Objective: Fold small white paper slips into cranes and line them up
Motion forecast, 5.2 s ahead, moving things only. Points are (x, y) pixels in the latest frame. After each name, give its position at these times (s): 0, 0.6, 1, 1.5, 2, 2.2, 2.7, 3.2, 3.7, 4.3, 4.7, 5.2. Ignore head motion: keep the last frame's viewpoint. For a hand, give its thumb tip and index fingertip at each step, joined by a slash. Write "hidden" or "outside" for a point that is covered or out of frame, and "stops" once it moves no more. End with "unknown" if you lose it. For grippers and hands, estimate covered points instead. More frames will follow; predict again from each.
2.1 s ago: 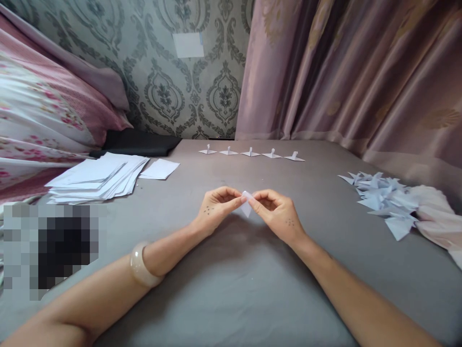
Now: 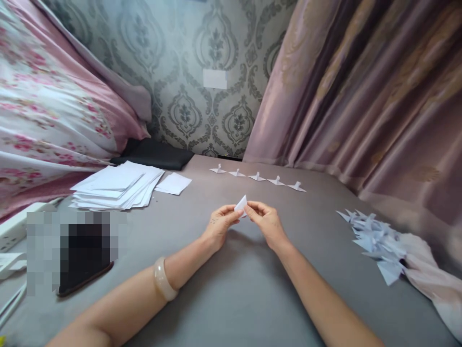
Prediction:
folded white paper: (241, 205) (234, 206) (234, 207) (235, 208) (236, 211) (234, 214) (233, 219) (236, 218) (237, 219) (237, 208) stops
left hand: (244, 211)/(241, 210) (235, 200)/(234, 201) (235, 202)/(235, 203) (234, 206)/(236, 206) (235, 209)/(235, 209) (235, 209)/(234, 211) (235, 214)/(234, 215) (238, 214)/(239, 212) (241, 212)/(238, 207) (238, 210)/(235, 217) (236, 206)/(234, 214) (238, 211)/(234, 214)
right hand: (246, 206)/(244, 205) (239, 207)/(235, 205) (238, 208)/(236, 206) (238, 211)/(240, 209) (238, 210)/(239, 210) (237, 211)/(238, 212) (238, 215)/(238, 217) (238, 210)/(240, 213) (239, 207)/(238, 209) (241, 205)/(237, 211) (239, 207)/(238, 211) (239, 210)/(236, 213)

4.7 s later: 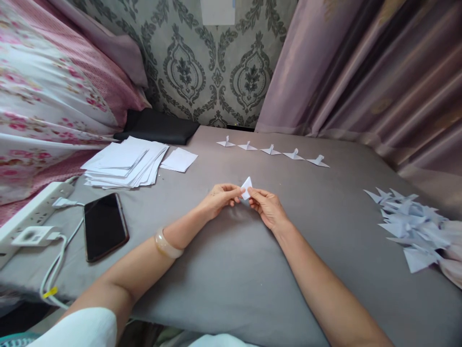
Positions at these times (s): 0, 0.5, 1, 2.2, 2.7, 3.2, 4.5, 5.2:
folded white paper: (247, 189) (244, 191) (239, 189) (251, 205) stops
left hand: (245, 187)/(243, 195) (246, 193)/(242, 194) (240, 182)/(238, 184) (241, 207)/(249, 204) (250, 208)/(250, 202) (246, 202)/(249, 203) (247, 199)/(244, 201) (247, 205)/(254, 205)
right hand: (248, 189)/(247, 191) (247, 191)/(245, 194) (239, 197)/(240, 202) (261, 211)/(252, 204) (258, 205)/(253, 203) (260, 208)/(255, 201) (257, 199)/(257, 203) (262, 203)/(255, 199)

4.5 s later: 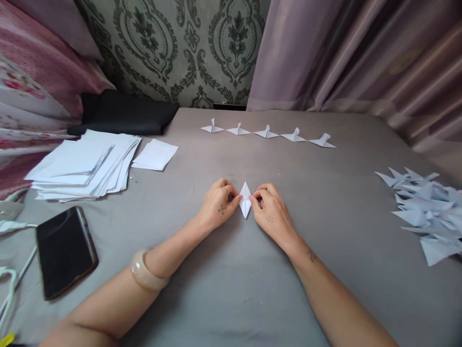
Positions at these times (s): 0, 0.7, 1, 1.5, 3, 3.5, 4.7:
folded white paper: (245, 200) (246, 201) (245, 202) (245, 201) (251, 207) stops
left hand: (240, 197)/(237, 200) (241, 206)/(249, 203) (232, 206)/(244, 204) (238, 196)/(237, 196) (234, 199)/(244, 194) (246, 213)/(249, 209) (247, 206)/(246, 207)
right hand: (252, 197)/(252, 201) (259, 201)/(250, 197) (258, 209)/(246, 201) (261, 211)/(247, 201) (263, 220)/(251, 212) (261, 218)/(256, 210) (261, 211)/(258, 205)

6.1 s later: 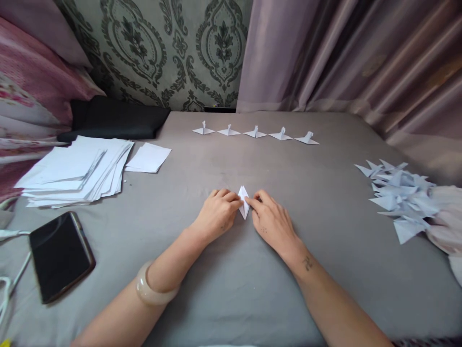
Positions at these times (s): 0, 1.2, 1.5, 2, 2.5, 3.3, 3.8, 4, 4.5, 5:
folded white paper: (243, 202) (250, 189) (251, 190) (249, 190) (253, 198) (251, 200) stops
left hand: (236, 207)/(245, 206) (246, 199)/(241, 193) (250, 201)/(246, 194) (248, 199)/(244, 195) (251, 206)/(245, 195) (246, 199)/(244, 194) (247, 202)/(247, 197) (245, 200)/(247, 197) (247, 202)/(245, 198) (249, 201)/(243, 198)
right hand: (256, 207)/(244, 201) (255, 196)/(258, 178) (255, 197)/(260, 184) (255, 197)/(254, 195) (259, 193)/(252, 196) (256, 194)/(250, 197) (256, 195)/(252, 195) (258, 195)/(252, 195) (249, 200)/(248, 197) (251, 201)/(249, 199)

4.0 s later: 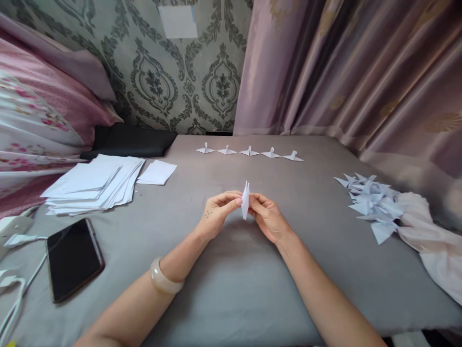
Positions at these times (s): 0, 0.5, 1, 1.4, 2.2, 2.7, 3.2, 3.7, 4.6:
folded white paper: (245, 200) (241, 201) (243, 202) (243, 204) (243, 200) (244, 202) (244, 202) (246, 205) (238, 208)
right hand: (250, 197)/(246, 199) (244, 202)/(243, 201) (245, 202)/(244, 202) (247, 200)/(244, 201) (246, 201)/(244, 201) (244, 203)/(243, 203) (245, 202)/(244, 201) (247, 201)/(247, 206) (239, 207)/(241, 213)

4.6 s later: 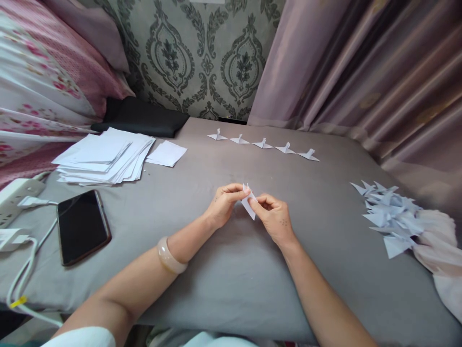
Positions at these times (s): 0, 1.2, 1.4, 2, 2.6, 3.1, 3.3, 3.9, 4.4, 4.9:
folded white paper: (249, 201) (258, 209) (258, 211) (250, 203) stops
left hand: (251, 191)/(249, 195) (260, 207)/(257, 208) (258, 208)/(256, 210) (234, 197)/(243, 194) (242, 207)/(250, 204) (246, 203)/(248, 205) stops
right hand: (250, 200)/(251, 207) (263, 190)/(258, 197) (263, 190)/(260, 195) (254, 200)/(256, 198) (260, 209)/(253, 204) (257, 205)/(254, 207) (257, 202)/(254, 206) (255, 201)/(256, 206) (255, 201)/(256, 206) (256, 201)/(254, 202)

